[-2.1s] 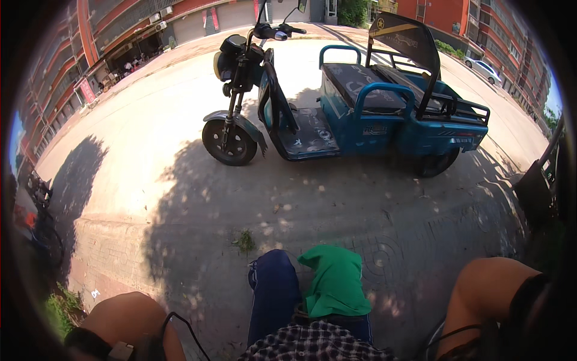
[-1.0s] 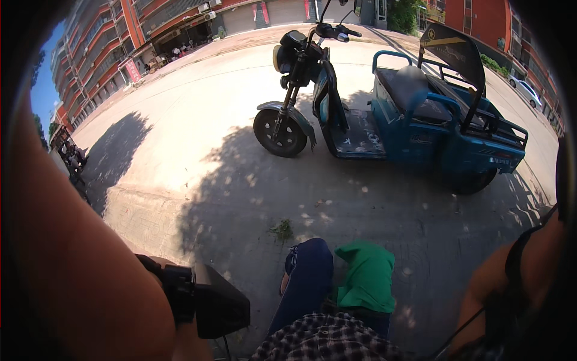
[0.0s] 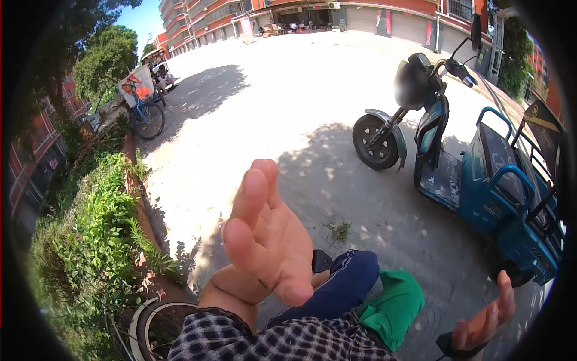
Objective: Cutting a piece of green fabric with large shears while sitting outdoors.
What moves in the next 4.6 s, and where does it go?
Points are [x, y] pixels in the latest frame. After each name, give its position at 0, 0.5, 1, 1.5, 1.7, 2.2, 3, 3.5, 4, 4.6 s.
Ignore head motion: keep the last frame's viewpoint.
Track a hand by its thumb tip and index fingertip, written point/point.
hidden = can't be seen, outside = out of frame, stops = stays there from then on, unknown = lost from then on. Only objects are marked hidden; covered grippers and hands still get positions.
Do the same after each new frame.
left hand: [301, 304]/[209, 222] [358, 305]/[373, 290] [353, 328]/[367, 318] [370, 325]/[366, 320] [367, 324]/[363, 321] [368, 325]/[370, 323] [360, 316]/[359, 315] [355, 322]/[356, 316] [350, 323]/[352, 318] [350, 324]/[353, 318]
right hand: [486, 307]/[513, 278] [398, 302]/[396, 293] [384, 301]/[385, 294] [390, 300]/[389, 294] [388, 300]/[386, 296] [388, 303]/[387, 298] [383, 296]/[382, 293] [385, 297]/[384, 293] [389, 299]/[389, 295] [389, 299]/[389, 296]

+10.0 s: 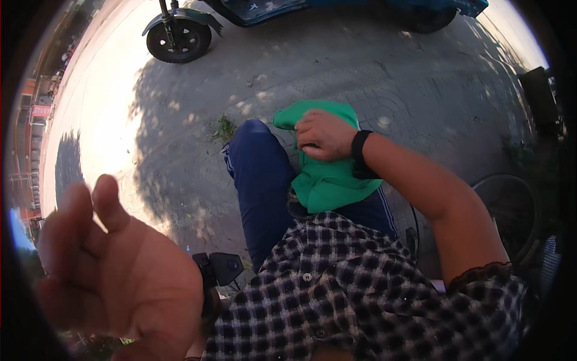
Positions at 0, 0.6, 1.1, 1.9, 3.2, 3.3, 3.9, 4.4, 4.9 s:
large metal shears: [295, 200] hidden hidden [235, 188] [308, 133] [308, 132] [311, 123] [317, 118] hidden
left hand: [150, 274]/[155, 168] [314, 199]/[319, 188] [300, 198]/[301, 187] [268, 219]/[269, 208] [302, 164]/[288, 165] [295, 171]/[280, 171] [294, 164]/[280, 162] [296, 164]/[283, 164] [307, 167]/[295, 165]
right hand: [307, 148]/[306, 147] [384, 161]/[375, 152] [354, 180]/[350, 156] [356, 186]/[350, 175] [337, 190]/[335, 179] [330, 189]/[328, 179] [335, 186]/[331, 179] [334, 186]/[332, 177] [338, 186]/[334, 173]

